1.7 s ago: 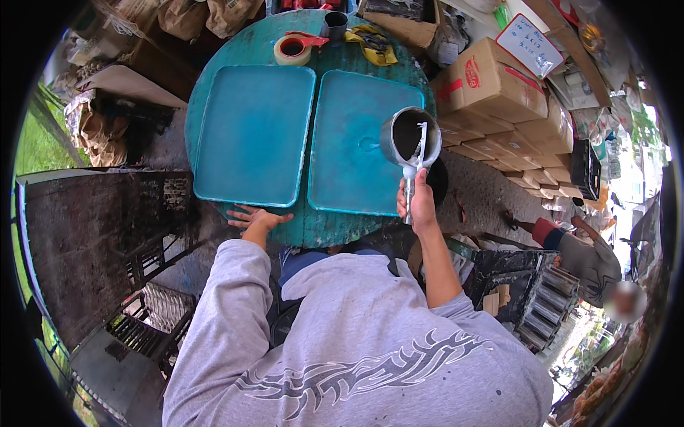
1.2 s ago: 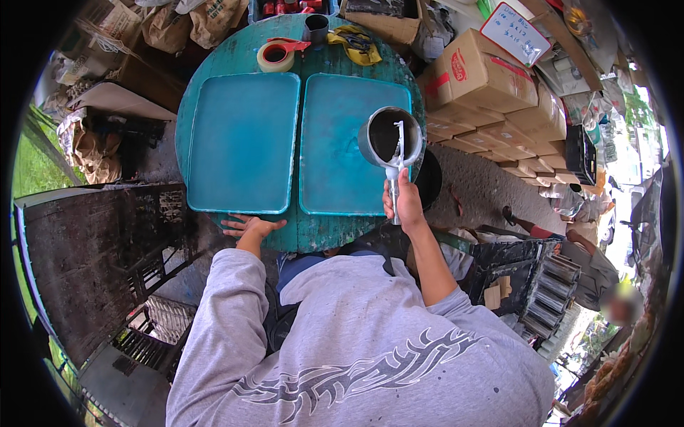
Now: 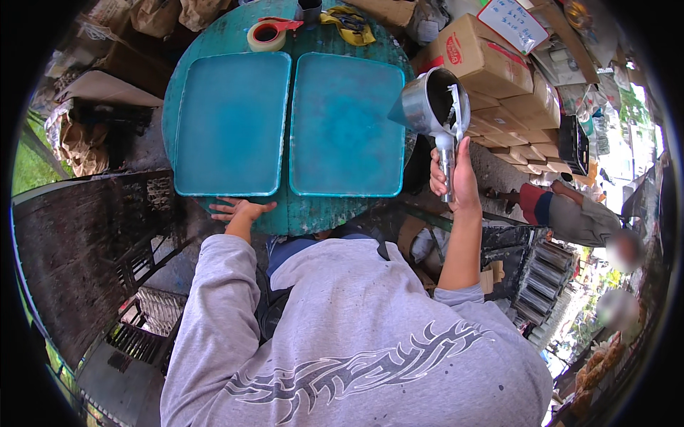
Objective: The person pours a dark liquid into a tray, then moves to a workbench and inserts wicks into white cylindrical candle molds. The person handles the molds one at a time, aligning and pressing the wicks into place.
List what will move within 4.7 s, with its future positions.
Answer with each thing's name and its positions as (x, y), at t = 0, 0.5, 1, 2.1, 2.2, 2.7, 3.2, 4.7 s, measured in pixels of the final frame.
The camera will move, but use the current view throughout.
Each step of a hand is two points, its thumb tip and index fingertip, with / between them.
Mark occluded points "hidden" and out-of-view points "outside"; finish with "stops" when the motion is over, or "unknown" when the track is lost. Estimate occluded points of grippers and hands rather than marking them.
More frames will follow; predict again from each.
metal funnel dispenser with handle: (434, 109) (438, 107) (428, 111) (378, 142) (379, 142) (373, 145) (353, 150) (349, 128)
left hand: (275, 204)/(219, 194) (275, 203)/(219, 197) (274, 206)/(218, 194) (264, 221)/(252, 224) (264, 223)/(252, 227) (259, 228)/(249, 230) (226, 224)/(220, 224) (208, 230)/(205, 225)
right hand: (471, 138)/(435, 158) (474, 138)/(439, 156) (458, 141)/(424, 161) (398, 166)/(377, 191) (399, 167)/(378, 192) (392, 171)/(373, 194) (371, 176)/(357, 199) (373, 154)/(352, 181)

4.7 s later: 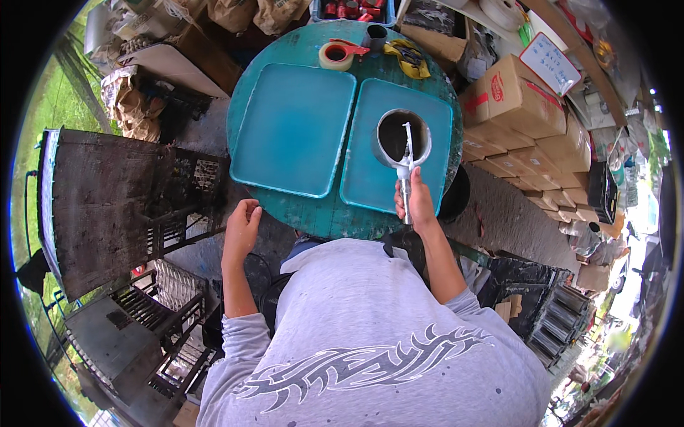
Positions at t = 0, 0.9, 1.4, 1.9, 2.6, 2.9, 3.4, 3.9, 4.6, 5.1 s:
metal funnel dispenser with handle: (402, 143) (319, 128) (316, 137) (318, 141) (320, 135) (326, 136) (442, 168) (487, 200) (468, 200) (474, 199)
left hand: (258, 209)/(255, 205) (229, 193)/(230, 189) (221, 184)/(223, 179) (217, 186)/(219, 181) (211, 185)/(213, 180) (216, 176)/(221, 173) (250, 161)/(256, 159) (372, 180)/(373, 181) (416, 208)/(412, 208) (411, 207)/(406, 206)
right hand: (419, 167)/(397, 190) (344, 147)/(329, 175) (341, 161)/(322, 185) (339, 166)/(321, 189) (346, 161)/(323, 183) (351, 163)/(326, 185) (454, 204)/(416, 206) (468, 215)/(464, 220) (449, 210)/(452, 214) (458, 216)/(462, 216)

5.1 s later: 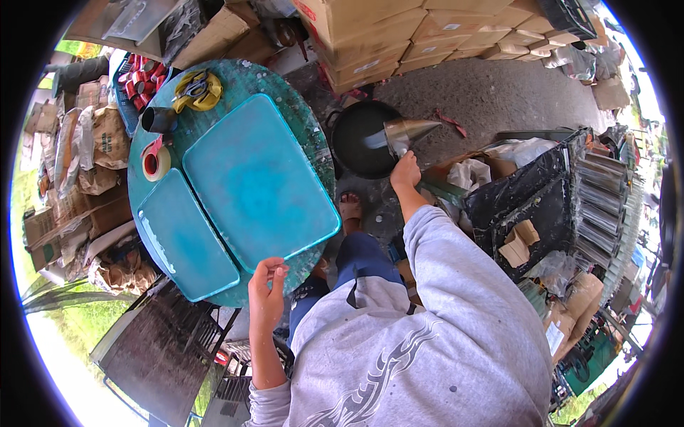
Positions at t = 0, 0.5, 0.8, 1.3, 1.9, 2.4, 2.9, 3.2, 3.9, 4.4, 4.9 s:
metal funnel dispenser with handle: (404, 135) (412, 131) (398, 127) (439, 133) (532, 233) (539, 234) (539, 234) (539, 234) hidden hidden hidden
left hand: (279, 267)/(281, 263) (282, 269)/(283, 265) (278, 270)/(280, 265) (292, 247)/(294, 242) (331, 227)/(332, 220) (305, 251)/(311, 246) (385, 323)/(386, 321) (402, 397)/(403, 393) (412, 402)/(412, 406) (432, 420)/(431, 420) (442, 426)/(441, 426)
right hand: (403, 163)/(408, 157) (398, 166)/(406, 158) (393, 157)/(396, 155) (411, 171)/(423, 169) (503, 246)/(506, 253) (490, 269)/(506, 276) (371, 357)/(372, 350) (392, 419)/(401, 404) outside/(384, 424) outside/(400, 426) outside

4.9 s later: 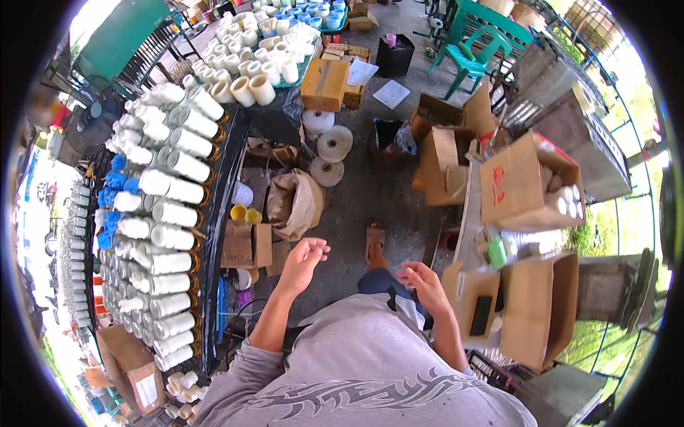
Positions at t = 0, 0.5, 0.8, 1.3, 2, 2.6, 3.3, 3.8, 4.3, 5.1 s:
bundle of wicks: hidden (269, 24) (269, 24) (269, 24) (269, 24) (268, 34) (268, 28) (266, 10) (280, 21) (264, 40)
left hand: (320, 248)/(325, 245) (324, 141)/(328, 139) (304, 86)/(308, 84) (287, 62)/(290, 61) (283, 37)/(284, 40) (288, 31)/(286, 35) (281, 33)/(280, 37) (282, 33)/(282, 36) (262, 26)/(267, 24) (264, 31)/(272, 33)
right hand: (408, 269)/(402, 266) (393, 94)/(388, 96) (369, 64)/(365, 70) (327, 23)/(324, 29) (274, 15)/(273, 15) (267, 28)/(267, 29) (265, 20)/(265, 22) (265, 1)/(265, 1) (289, 8)/(289, 10) (274, 19)/(276, 25)

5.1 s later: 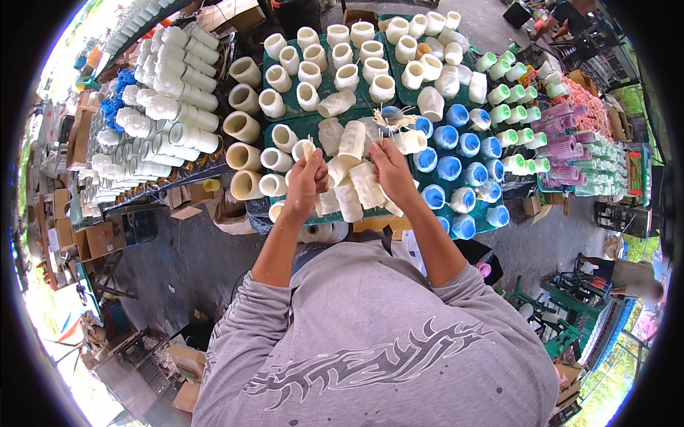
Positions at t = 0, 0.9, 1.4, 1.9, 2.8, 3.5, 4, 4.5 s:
bundle of wicks: (310, 156) (457, 174) (396, 172) (383, 183) (338, 171) (348, 181) (336, 189) (332, 195)
white cylindrical candle mold: (300, 151) (300, 151) (298, 179) (291, 183) (298, 197) (304, 204) (304, 204) (301, 217)
left hand: (317, 152)/(319, 168) (275, 172)/(278, 169) (308, 188)/(303, 178) (282, 183)/(275, 182) (316, 195)/(309, 178) (326, 201)/(316, 187) (323, 204)/(317, 190) (325, 214)/(319, 197)
right hand: (369, 148)/(368, 151) (459, 163)/(449, 170) (387, 175)/(389, 180) (374, 190)/(376, 194) (331, 180)/(333, 184) (333, 194)/(336, 192) (329, 200)/(330, 190) (327, 207)/(327, 199)

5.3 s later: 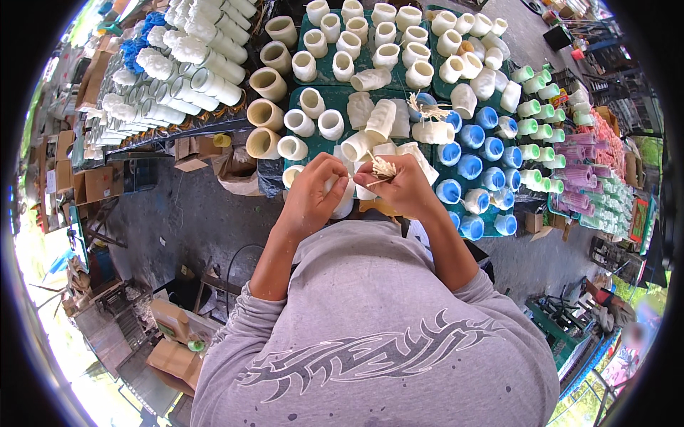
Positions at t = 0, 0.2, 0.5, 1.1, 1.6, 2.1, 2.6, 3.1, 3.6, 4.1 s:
bundle of wicks: (383, 168) (390, 172) (382, 185) (375, 187) (384, 189) (409, 158) (396, 162) (394, 185) (397, 192) (387, 191)
white cylindrical candle mold: (338, 187) (342, 186) (341, 188) (345, 190) (351, 197) (331, 180) (344, 180) stops
left hand: (346, 182)/(342, 177) (356, 188)/(344, 167) (348, 188)/(341, 172) (358, 196)/(351, 177) (355, 186)/(352, 185) (329, 162)/(327, 161) (364, 193)/(341, 166) (348, 187)/(355, 161) (351, 197)/(358, 160) (351, 202)/(358, 154)
right hand: (358, 181)/(360, 180) (370, 183)/(370, 174) (368, 189)/(371, 177) (365, 197)/(365, 180) (370, 194)/(371, 183) (390, 157)/(372, 167) (381, 162)/(384, 154) (381, 184)/(381, 173) (385, 192)/(381, 175) (374, 191)/(376, 181)

